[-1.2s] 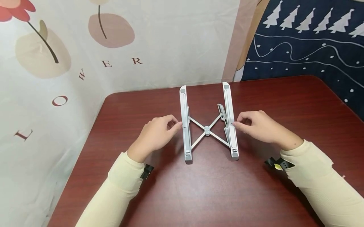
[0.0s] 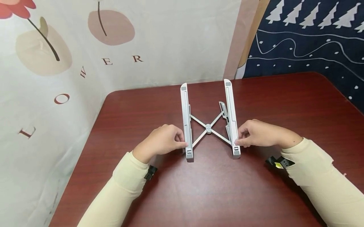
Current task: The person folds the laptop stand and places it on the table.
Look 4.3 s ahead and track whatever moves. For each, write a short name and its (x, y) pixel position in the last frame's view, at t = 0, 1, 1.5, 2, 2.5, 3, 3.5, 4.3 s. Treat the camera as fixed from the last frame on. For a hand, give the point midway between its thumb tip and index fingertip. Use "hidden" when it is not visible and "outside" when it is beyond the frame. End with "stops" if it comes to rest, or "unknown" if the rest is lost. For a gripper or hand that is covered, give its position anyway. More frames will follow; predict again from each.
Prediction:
right hand: (235, 146) (232, 147) (231, 146) (231, 146) (230, 147) (229, 147) stops

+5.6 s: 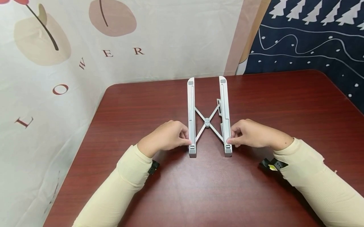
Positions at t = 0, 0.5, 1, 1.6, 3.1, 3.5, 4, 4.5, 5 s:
left hand: (184, 144) (185, 145) (185, 145) (186, 146) (189, 148) stops
right hand: (226, 144) (226, 145) (225, 145) (223, 146) (220, 148) stops

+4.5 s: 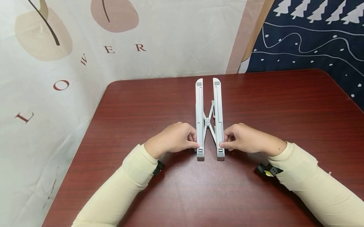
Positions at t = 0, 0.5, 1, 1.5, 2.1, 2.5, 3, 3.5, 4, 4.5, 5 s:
left hand: (192, 147) (192, 148) (193, 149) (194, 149) (195, 149) (195, 149) (196, 150) (197, 150) stops

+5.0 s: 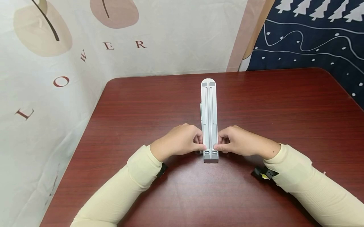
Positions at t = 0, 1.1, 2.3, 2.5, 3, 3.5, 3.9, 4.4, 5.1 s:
right hand: (214, 150) (215, 131) (206, 81) (205, 82) (204, 83) (203, 83) (203, 84) (203, 84) (212, 87)

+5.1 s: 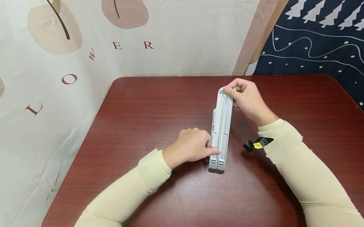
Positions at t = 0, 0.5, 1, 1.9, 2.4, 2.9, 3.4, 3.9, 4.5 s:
silver folding laptop stand: (220, 131) (219, 131) (217, 129) (215, 126) (215, 125) stops
left hand: (207, 153) (204, 153) (200, 148) (196, 139) (193, 137) stops
right hand: (220, 90) (223, 91) (226, 91) (231, 90) (233, 91) (232, 90) (236, 88) (246, 95) (232, 118)

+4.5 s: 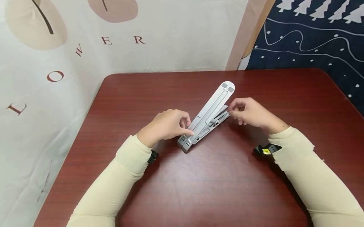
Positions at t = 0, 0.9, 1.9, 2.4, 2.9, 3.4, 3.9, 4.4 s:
right hand: (225, 113) (221, 120) (221, 121) (222, 122) (223, 123) (224, 125) (228, 116) (230, 114)

